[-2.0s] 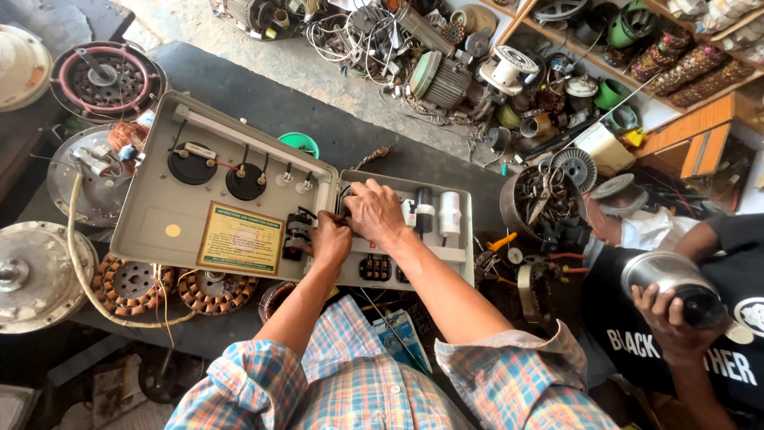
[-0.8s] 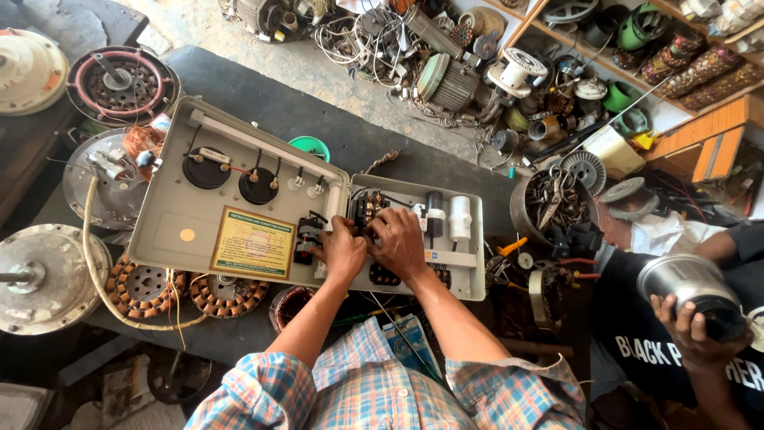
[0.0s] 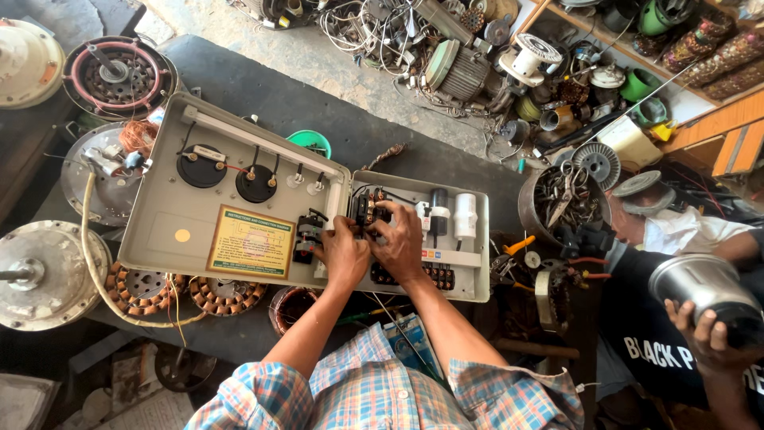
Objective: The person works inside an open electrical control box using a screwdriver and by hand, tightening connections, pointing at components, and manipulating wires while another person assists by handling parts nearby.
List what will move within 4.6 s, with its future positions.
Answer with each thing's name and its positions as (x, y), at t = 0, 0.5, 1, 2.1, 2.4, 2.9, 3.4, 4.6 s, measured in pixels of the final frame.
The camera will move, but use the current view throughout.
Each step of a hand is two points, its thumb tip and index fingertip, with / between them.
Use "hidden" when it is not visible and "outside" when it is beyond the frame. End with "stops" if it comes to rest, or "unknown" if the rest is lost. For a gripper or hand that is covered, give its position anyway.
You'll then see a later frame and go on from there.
green-handled screwdriver: (413, 349) (413, 349) (413, 349) (413, 349) (413, 349) (413, 349) (413, 349) (488, 306)
left hand: (360, 241)/(350, 224) (360, 244)/(351, 224) (360, 242)/(348, 220) (360, 240)/(342, 198) (360, 238)/(344, 195) (361, 242)/(338, 202) (357, 247)/(334, 202) (352, 254)/(339, 207)
right hand: (364, 233)/(371, 229) (377, 236)/(379, 229) (378, 234)/(379, 227) (374, 233)/(379, 228) (374, 241)/(378, 232) (376, 238)/(383, 232) (410, 265)/(410, 261) (523, 313)/(546, 287)

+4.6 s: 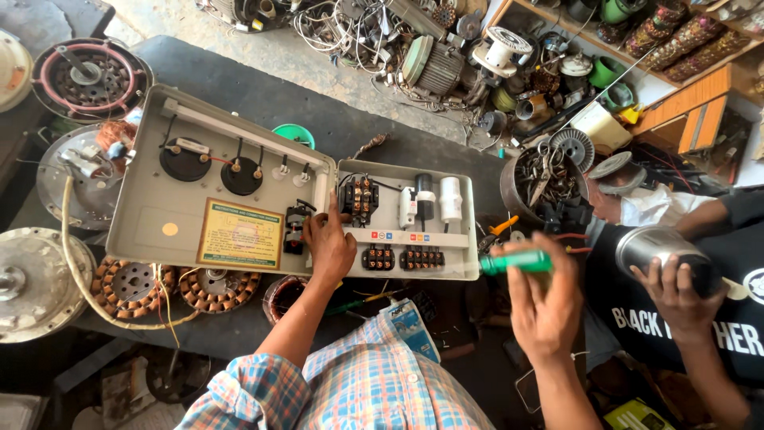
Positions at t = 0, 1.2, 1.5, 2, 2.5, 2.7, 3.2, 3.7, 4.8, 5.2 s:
green-handled screwdriver: (480, 266) (393, 194) (393, 193) (393, 183) (380, 177) (384, 176) (376, 179) (383, 178) (377, 181) (384, 177)
right hand: (513, 269)/(532, 240) (407, 188)/(410, 160) (409, 186)/(411, 159) (400, 168)/(406, 137) (398, 163)/(394, 125) (384, 163)/(388, 125) (376, 172)/(374, 126) (380, 165)/(386, 126) (372, 170)/(372, 135) (383, 169)/(383, 134)

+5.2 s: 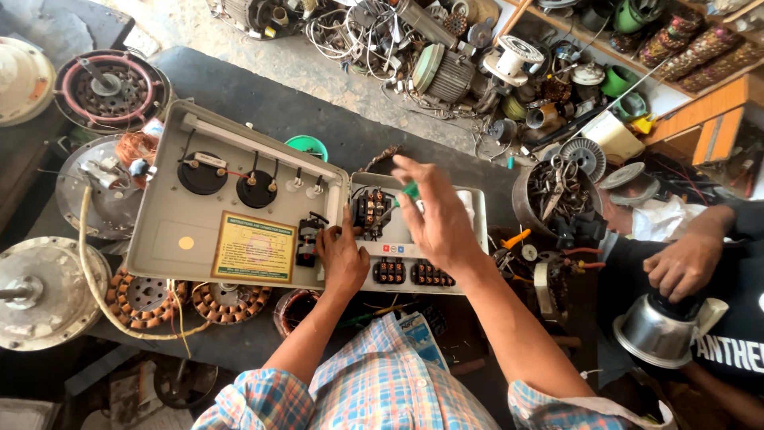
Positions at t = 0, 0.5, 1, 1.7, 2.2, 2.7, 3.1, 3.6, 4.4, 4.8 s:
green-handled screwdriver: (398, 201) (388, 205) (391, 201) (434, 233) (490, 349) (461, 377) (435, 385) (426, 384) (477, 383) (497, 371)
left hand: (358, 251)/(342, 206) (359, 252)/(343, 207) (360, 250)/(343, 207) (361, 254)/(341, 208) (366, 238)/(381, 204) (362, 238)/(371, 197) (355, 236)/(358, 189) (349, 231)/(364, 191) (359, 235)/(338, 198) (361, 239)/(330, 203)
right hand: (397, 192)/(398, 158) (400, 206)/(395, 166) (386, 200)/(387, 157) (449, 232)/(463, 199) (546, 365)/(562, 351) (516, 401)/(532, 391) (482, 410)/(498, 401) (472, 409)/(488, 402) (529, 398)/(543, 383) (550, 377)/(562, 359)

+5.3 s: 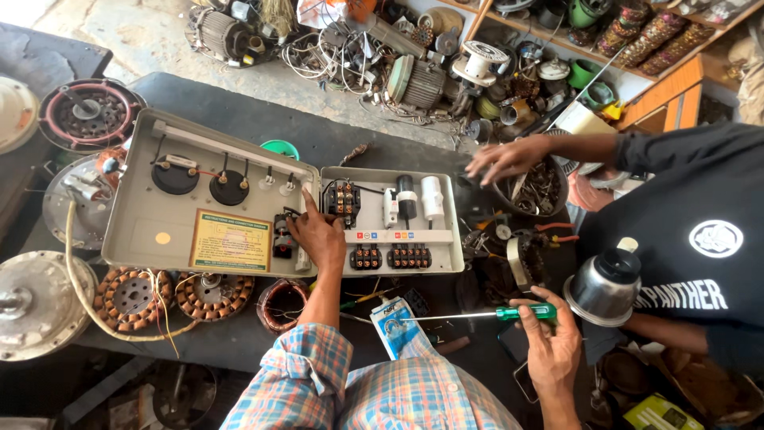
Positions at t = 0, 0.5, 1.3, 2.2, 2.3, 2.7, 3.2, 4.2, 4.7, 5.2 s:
green-handled screwdriver: (479, 314) (475, 304) (464, 299) (460, 301) (459, 301) (454, 274) (422, 220) (393, 231) (397, 236) (399, 240)
right hand: (522, 306)/(531, 289) (517, 293)/(523, 275) (503, 286)/(508, 268) (495, 286)/(500, 267) (494, 285)/(499, 267) (489, 263)/(494, 243) (452, 228)/(462, 213) (412, 242)/(420, 234) stops

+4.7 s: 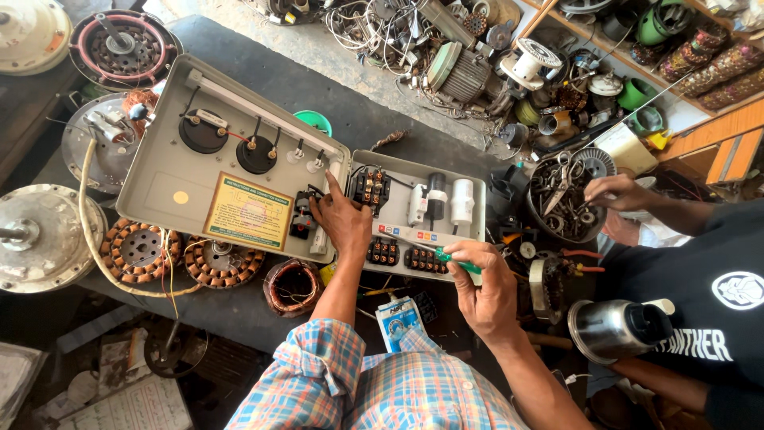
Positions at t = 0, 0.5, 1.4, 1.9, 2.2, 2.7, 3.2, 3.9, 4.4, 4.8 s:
green-handled screwdriver: (431, 250) (432, 254) (432, 254) (429, 254) (430, 255) (432, 252) (416, 230) (382, 252) (377, 261) (382, 265)
right hand: (448, 263)/(459, 256) (447, 265)/(458, 258) (448, 264)/(458, 255) (446, 264)/(455, 256) (444, 265)/(453, 256) (446, 261)/(455, 254) (426, 247)/(435, 239) (389, 290)/(379, 290) (382, 311)/(373, 308) (391, 322)/(383, 315)

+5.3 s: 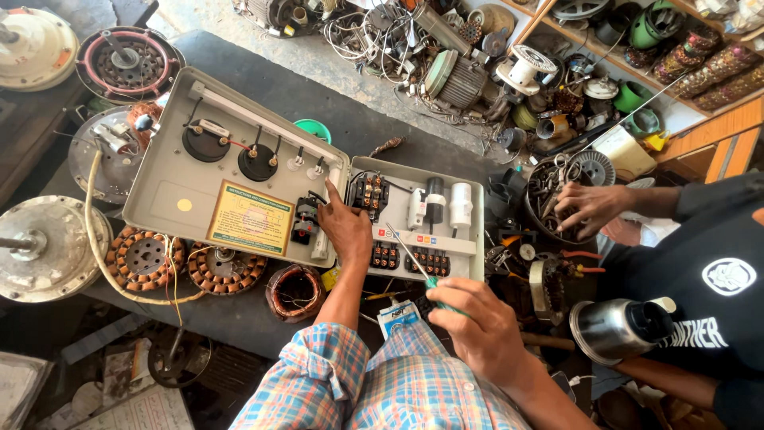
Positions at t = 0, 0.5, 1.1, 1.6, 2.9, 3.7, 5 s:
green-handled screwdriver: (423, 272) (399, 251) (405, 242) (409, 238) (408, 233) (475, 288) (290, 248)
left hand: (360, 212)/(323, 180) (360, 212)/(325, 181) (361, 212)/(328, 181) (360, 212)/(327, 181) (356, 217)/(339, 180) (356, 216)/(331, 176) (268, 278)/(277, 271)
right hand: (436, 314)/(438, 311) (412, 286)/(409, 285) (410, 270)/(418, 269) (415, 257)/(424, 255) (415, 249)/(423, 247) (506, 300)/(521, 291) (353, 218)/(364, 219)

